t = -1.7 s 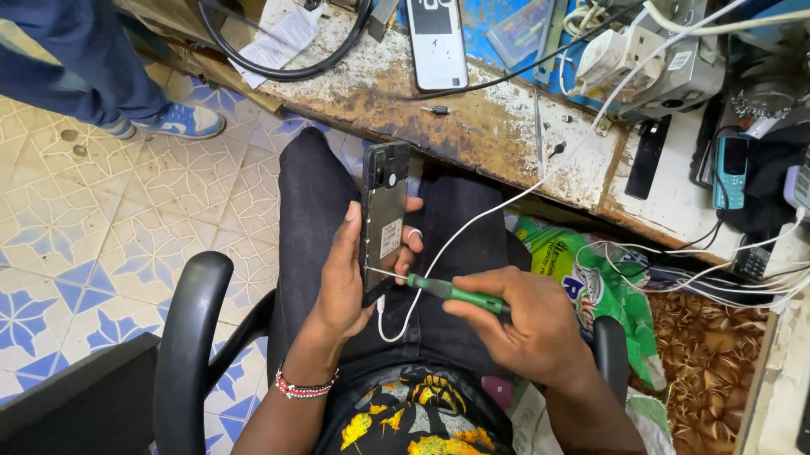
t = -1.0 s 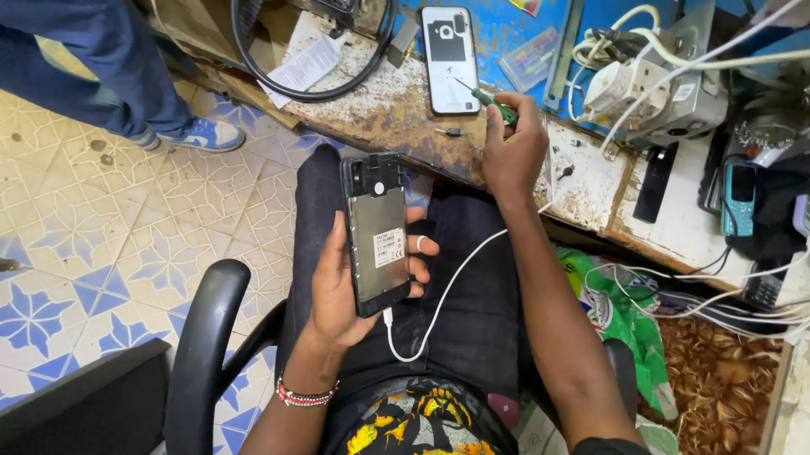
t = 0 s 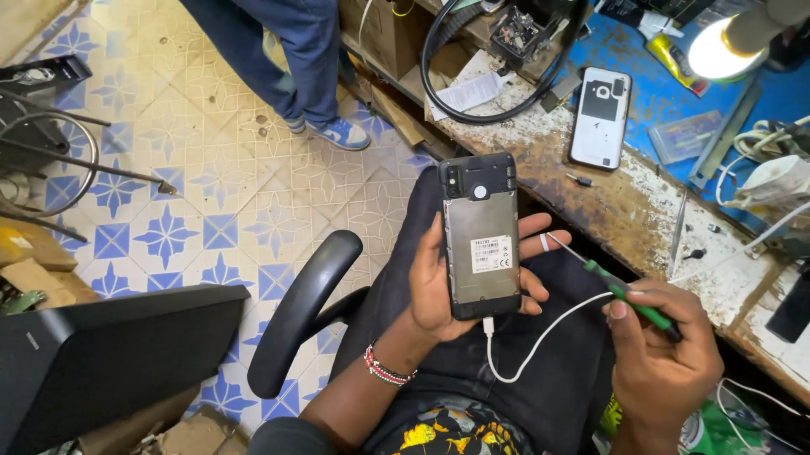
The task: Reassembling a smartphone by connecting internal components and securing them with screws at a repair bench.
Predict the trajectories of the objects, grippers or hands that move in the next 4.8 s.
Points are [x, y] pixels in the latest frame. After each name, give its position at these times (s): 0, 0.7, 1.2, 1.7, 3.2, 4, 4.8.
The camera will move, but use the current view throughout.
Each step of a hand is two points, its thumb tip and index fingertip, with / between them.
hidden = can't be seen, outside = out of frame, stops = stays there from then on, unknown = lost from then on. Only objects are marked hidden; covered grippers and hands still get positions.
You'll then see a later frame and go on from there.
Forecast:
green-handled screwdriver: [613, 283] [621, 309] [616, 309] [618, 309] [514, 361] [514, 363] [600, 278]
white charging cable: [595, 298] [651, 291] [651, 287] [651, 282] [601, 269] [616, 273] [622, 270]
left hand: [438, 213]/[545, 218] [440, 226]/[549, 234] [439, 224]/[551, 235] [440, 225]/[550, 233] [460, 219]/[525, 227] [466, 220]/[527, 233] [451, 213]/[521, 224]
right hand: [623, 298]/[633, 293] [634, 330]/[643, 328] [631, 331]/[641, 322] [635, 334]/[648, 320] [533, 389]/[541, 377] [528, 389]/[533, 372] [612, 303]/[621, 287]

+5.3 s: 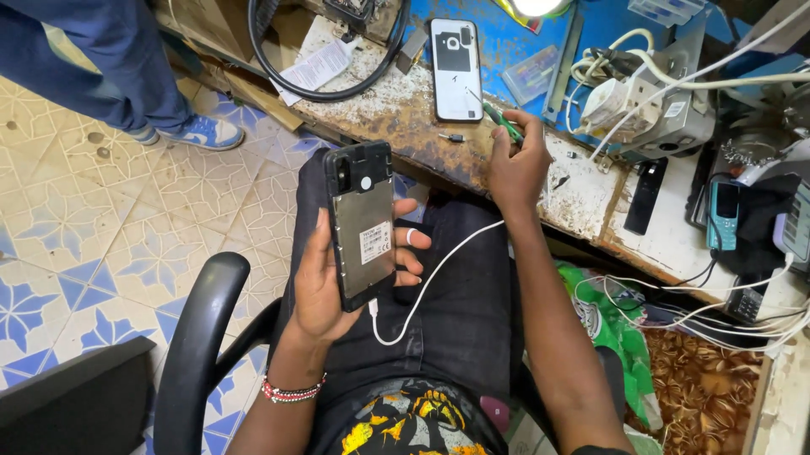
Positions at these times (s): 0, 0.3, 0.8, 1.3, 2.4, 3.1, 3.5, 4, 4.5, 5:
green-handled screwdriver: [496, 116] [495, 121] [478, 230] [495, 252] [458, 335] [461, 329] [454, 320] [451, 318] [442, 324] [450, 327]
white charging cable: [495, 225] [497, 226] [531, 219] [530, 236] [500, 238] [501, 247] [499, 244] [497, 243] [491, 225] [498, 240]
left hand: [320, 210]/[411, 202] [322, 209]/[412, 200] [298, 219]/[411, 193] [303, 233]/[421, 208] [301, 227]/[408, 196] [294, 220]/[403, 195] [300, 223]/[408, 198] [300, 223]/[409, 198] [309, 230]/[405, 197] [302, 223]/[412, 201]
right hand: [506, 130]/[508, 116] [505, 134]/[508, 119] [495, 242]/[494, 227] [509, 268]/[516, 254] [477, 348]/[479, 339] [488, 334]/[485, 326] [479, 329]/[476, 320] [473, 328]/[474, 315] [465, 343]/[470, 334] [474, 341]/[479, 329]

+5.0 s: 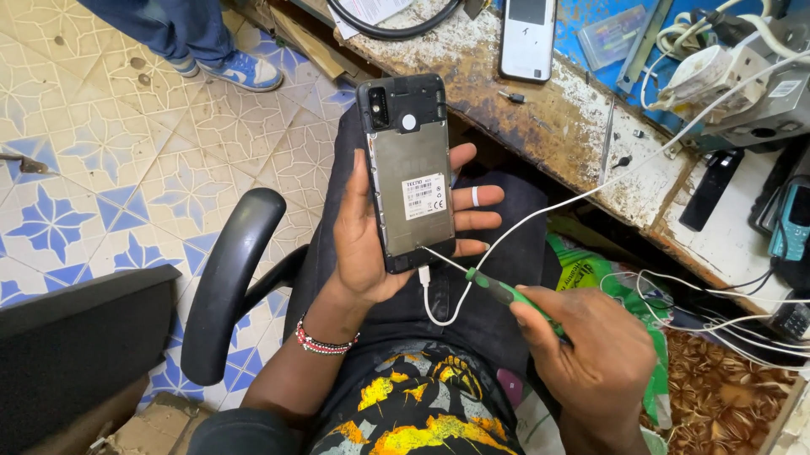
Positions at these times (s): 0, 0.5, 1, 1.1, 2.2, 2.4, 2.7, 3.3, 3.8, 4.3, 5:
black smartphone without back cover: [408, 173] [426, 187] [427, 187] [429, 188] [423, 182] [421, 180] [421, 180] [414, 177] [404, 175] [404, 175] [432, 181]
green-handled screwdriver: [494, 288] [561, 251] [562, 252] [561, 251] [503, 298] [502, 295] [500, 293] [502, 289] [496, 283] [492, 283] [486, 286]
white charging cable: [563, 203] [584, 200] [586, 201] [587, 201] [570, 211] [569, 207] [570, 205] [567, 202] [565, 207] [564, 206] [537, 198]
left hand: [353, 158]/[471, 151] [369, 164]/[494, 183] [371, 165]/[493, 184] [373, 166]/[494, 184] [368, 161]/[488, 168] [367, 160]/[487, 166] [367, 162]/[483, 163] [362, 160]/[477, 158] [351, 157]/[464, 153] [352, 158]/[464, 153] [387, 176]/[468, 166]
right hand: [519, 305]/[524, 295] [581, 272]/[590, 261] [582, 273]/[591, 260] [580, 270]/[589, 259] [531, 303]/[525, 314] [528, 300]/[522, 311] [526, 299]/[520, 307] [521, 304]/[530, 289] [512, 305]/[526, 284] [509, 306]/[520, 286] [515, 301]/[508, 302]

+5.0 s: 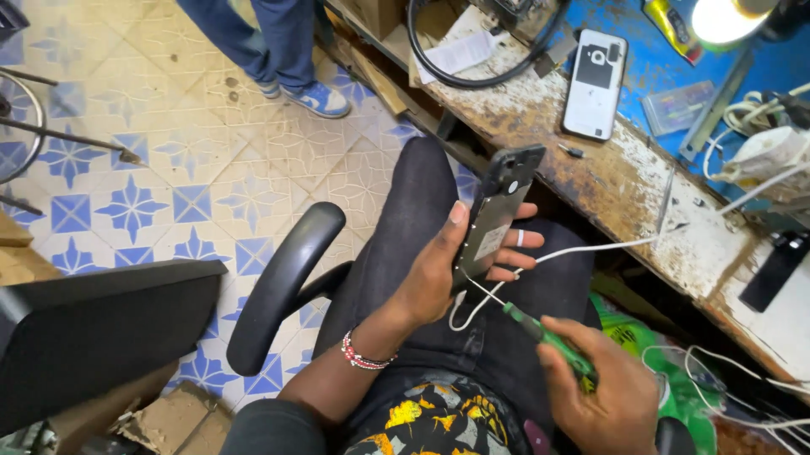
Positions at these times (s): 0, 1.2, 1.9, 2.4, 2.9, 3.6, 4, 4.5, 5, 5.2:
black smartphone without back cover: [495, 217] [477, 217] [475, 204] [477, 216] [479, 225] [485, 229] [510, 228] [525, 248] stops
green-handled screwdriver: [530, 326] [640, 182] [634, 157] [599, 269] [604, 282] [621, 292] [653, 272] [588, 250] [593, 263] [594, 262]
white charging cable: [595, 248] [625, 256] [632, 244] [647, 258] [655, 260] [651, 262] [627, 227] [652, 253] [653, 235] [649, 230]
left hand: [457, 207]/[529, 209] [445, 189]/[523, 205] [440, 177]/[527, 193] [430, 190]/[545, 199] [433, 206]/[541, 207] [448, 207]/[537, 206] [530, 255]/[510, 224] [546, 281]/[540, 232] [543, 278]/[530, 228] [541, 279]/[526, 227]
right hand: [558, 346]/[550, 346] [646, 192]/[651, 186] [650, 165]/[643, 161] [616, 291]/[626, 283] [622, 307]/[630, 298] [641, 319]/[655, 301] [651, 304]/[668, 259] [571, 257]/[561, 244] [562, 259]/[557, 255] [564, 261]/[558, 256]

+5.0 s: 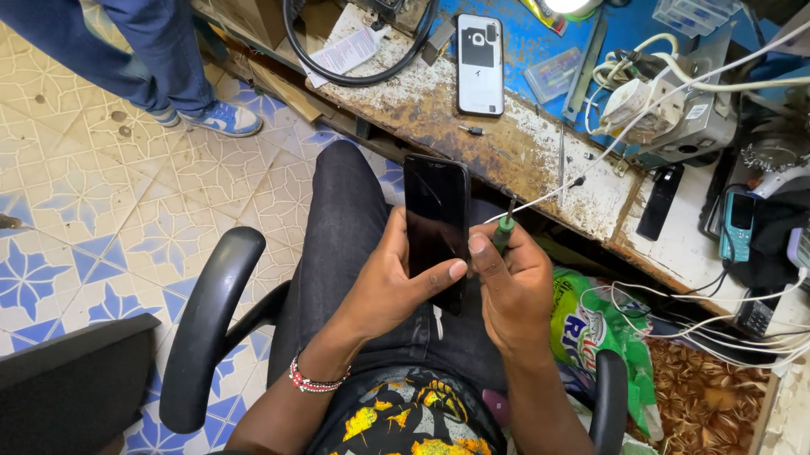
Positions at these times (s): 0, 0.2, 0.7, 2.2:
black smartphone without back cover: [437, 233] [439, 232] [438, 234] [457, 233]
green-handled screwdriver: [502, 234] [504, 233] [507, 236] [531, 221]
left hand: [457, 260]/[439, 214] [455, 261]/[435, 214] [456, 262]/[441, 210] [439, 281]/[446, 208]
right hand: [475, 237]/[472, 234] [478, 237]/[473, 234] [478, 239]/[473, 238] [499, 233]/[484, 228]

